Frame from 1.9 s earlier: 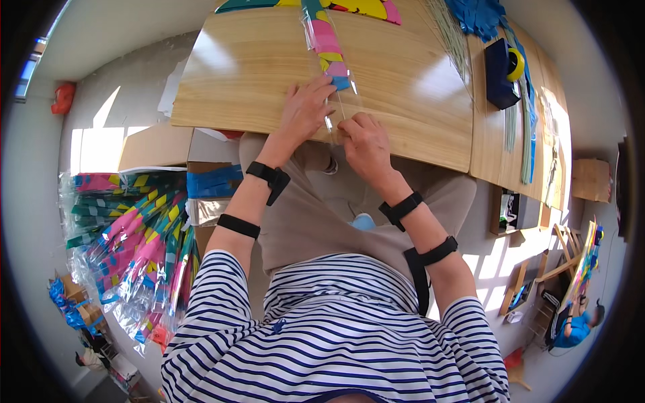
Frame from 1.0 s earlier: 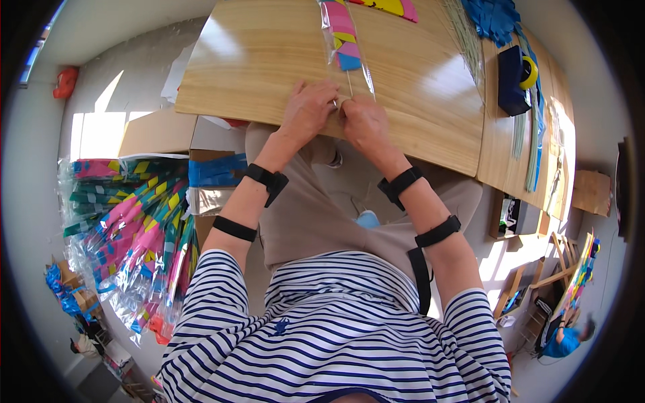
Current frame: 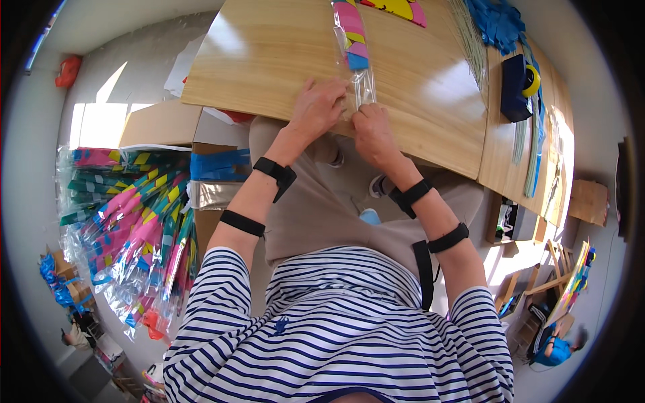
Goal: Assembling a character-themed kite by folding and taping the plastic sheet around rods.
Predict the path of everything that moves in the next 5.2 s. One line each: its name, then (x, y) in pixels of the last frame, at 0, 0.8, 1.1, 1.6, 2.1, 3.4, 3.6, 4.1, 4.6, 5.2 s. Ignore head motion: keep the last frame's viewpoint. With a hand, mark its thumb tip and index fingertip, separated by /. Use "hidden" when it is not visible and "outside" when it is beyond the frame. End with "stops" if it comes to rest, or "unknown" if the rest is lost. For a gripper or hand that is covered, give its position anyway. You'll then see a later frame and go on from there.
rolled kite in clear plastic sleeve: (349, 18) (370, 37) stops
thin clear adhesive backing strip: hidden (371, 162) (360, 165) (358, 164) (357, 165) (374, 166) (366, 165) (358, 168) (350, 157) (356, 161)
left hand: (341, 103)/(342, 94) (360, 158)/(364, 148) (356, 158)/(358, 150) (351, 152)/(350, 146) (349, 155)/(347, 150) (339, 145)/(337, 138) (358, 152)/(358, 142) (353, 155)/(354, 150) (346, 150)/(345, 145) (351, 160)/(353, 148)
right hand: (356, 128)/(355, 126) (381, 168)/(375, 162) (380, 164)/(375, 159) (365, 171)/(367, 165) (367, 161)/(367, 160) (377, 138)/(373, 146) (384, 128)/(378, 137) (376, 143)/(372, 144) (374, 181)/(372, 177) (371, 155)/(366, 142)

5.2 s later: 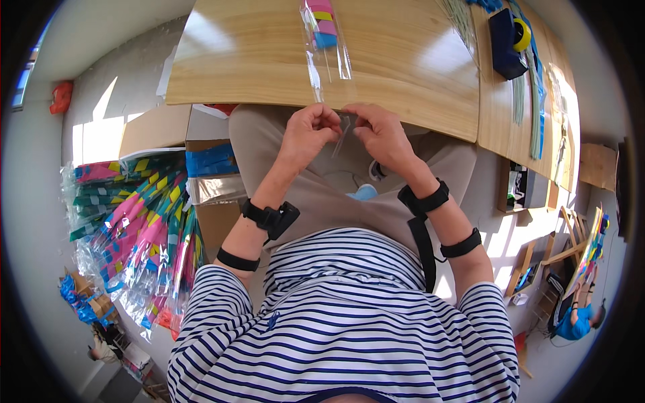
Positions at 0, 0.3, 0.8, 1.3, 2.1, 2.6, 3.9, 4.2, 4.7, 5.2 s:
rolled kite in clear plastic sleeve: (319, 5) (319, 5) outside (317, 3) (316, 3) (316, 2) (320, 8) (324, 7) (324, 11) (257, 33)
left hand: (337, 134)/(337, 122) (322, 125)/(320, 114) (328, 104)/(319, 64) (320, 114)/(321, 90) (310, 94)/(309, 86) (342, 137)/(338, 96) (326, 127)/(336, 98) (311, 123)/(325, 99) (325, 115)/(327, 107) (284, 75)/(280, 45)
right hand: (357, 126)/(351, 114) (369, 153)/(357, 146) (345, 98)/(345, 62) (354, 118)/(347, 84) (351, 84)/(354, 82) (349, 83)/(354, 81) (349, 125)/(344, 94) (351, 125)/(349, 95) (344, 113)/(342, 88) (300, 171)/(282, 149)

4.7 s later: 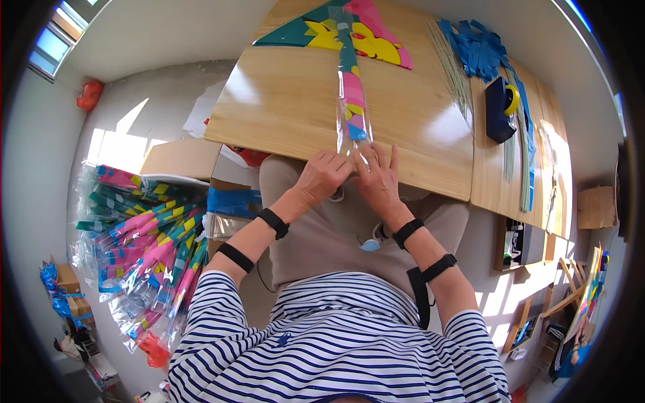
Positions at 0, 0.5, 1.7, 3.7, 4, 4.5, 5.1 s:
rolled kite in clear plastic sleeve: (352, 86) (308, 101) (139, 225) hidden hidden hidden hidden
Pikachu plastic kite sheet: (359, 35) (359, 35) (359, 35) (341, 35) (352, 91) (377, 148) (368, 155)
left hand: (342, 174)/(345, 167) (320, 136)/(323, 112) (146, 213)/(143, 216) (266, 131)/(268, 116) (268, 131)/(266, 116) (307, 120)/(307, 109) (362, 68)/(351, 64)
right hand: (358, 174)/(358, 153) (330, 205)/(322, 185) (366, 148)/(365, 130) (390, 51)/(388, 49) (406, 138)/(403, 133) (443, 194)/(442, 184) (387, 175)/(395, 144)

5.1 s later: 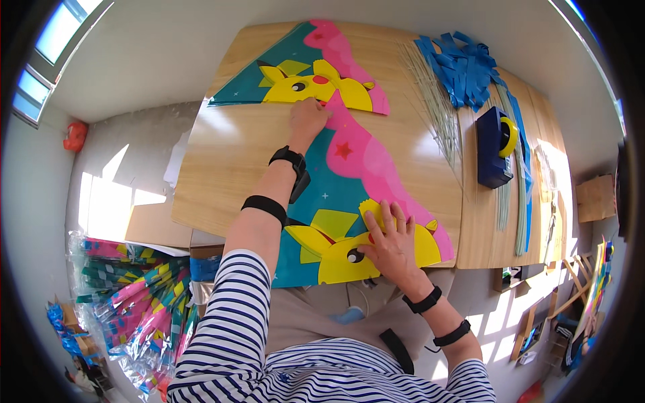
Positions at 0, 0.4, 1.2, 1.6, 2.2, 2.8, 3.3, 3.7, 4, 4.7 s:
Pikachu plastic kite sheet: (348, 207) (341, 205) (344, 241) (338, 238) (339, 206) (355, 213) (349, 208) (350, 200) (347, 190) (341, 170)
left hand: (329, 116)/(317, 113) (329, 112)/(325, 102) (360, 170)/(354, 161) (353, 156)/(340, 146) (272, 95)/(263, 93) (236, 74)/(230, 76) (266, 150)/(244, 128) (263, 142)/(246, 134) (261, 110)/(250, 107) (330, 262)/(346, 234)
right hand: (363, 248)/(370, 215) (363, 249)/(369, 215) (365, 158)/(369, 164) (401, 156)/(402, 162) (449, 234)/(451, 240) (465, 306)/(461, 311) (435, 208)/(449, 184) (417, 169)/(430, 157) (424, 169)/(429, 169) (422, 152)/(432, 148)

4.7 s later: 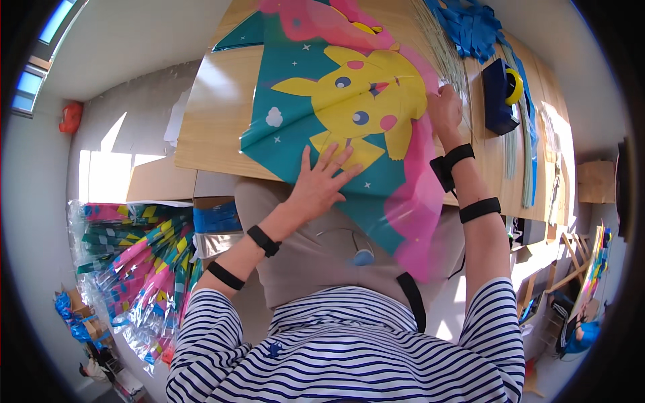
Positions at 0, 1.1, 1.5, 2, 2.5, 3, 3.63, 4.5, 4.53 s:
Pikachu plastic kite sheet: (353, 101) (353, 136) (358, 143) (358, 139) (365, 137) (360, 128) (360, 129) (366, 152) (366, 153)
left hand: (341, 199)/(358, 168) (345, 207)/(351, 167) (352, 220)/(358, 177) (329, 250)/(332, 222) (327, 193)/(324, 158) (319, 182)/(319, 148) (310, 183)/(321, 145) (317, 213)/(328, 177) (318, 214)/(328, 177)
right hand: (430, 94)/(440, 91) (400, 140)/(413, 116) (380, 135)/(388, 108) (359, 121)/(364, 96) (445, 173)/(458, 160) (409, 204)/(408, 197) (401, 209)/(400, 199) (340, 197)/(347, 160) (338, 197)/(348, 158)

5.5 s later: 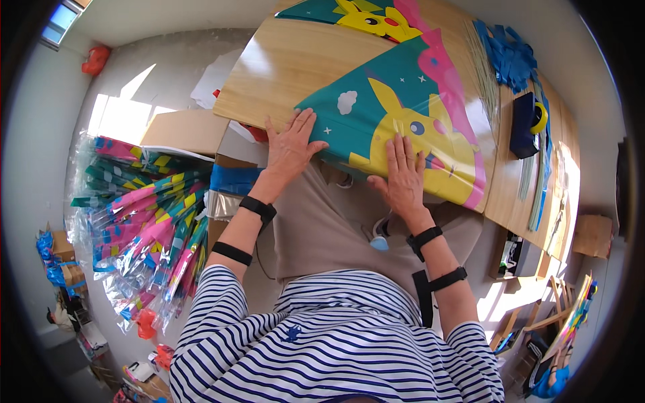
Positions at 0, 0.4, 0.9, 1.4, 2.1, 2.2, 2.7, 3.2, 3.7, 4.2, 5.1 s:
thin bamboo rod: hidden hidden hidden hidden (488, 129) (484, 128) (483, 131) (423, 142) (391, 152) (393, 146) (392, 146)
left hand: (324, 144)/(313, 115) (328, 142)/(319, 115) (333, 161)/(327, 128) (339, 164)/(338, 134) (337, 167)/(332, 135) (337, 166)/(332, 135) (352, 161)/(356, 134) (405, 167)/(418, 152) (383, 155)/(391, 148) (364, 140)/(364, 139) (361, 137)/(363, 134)

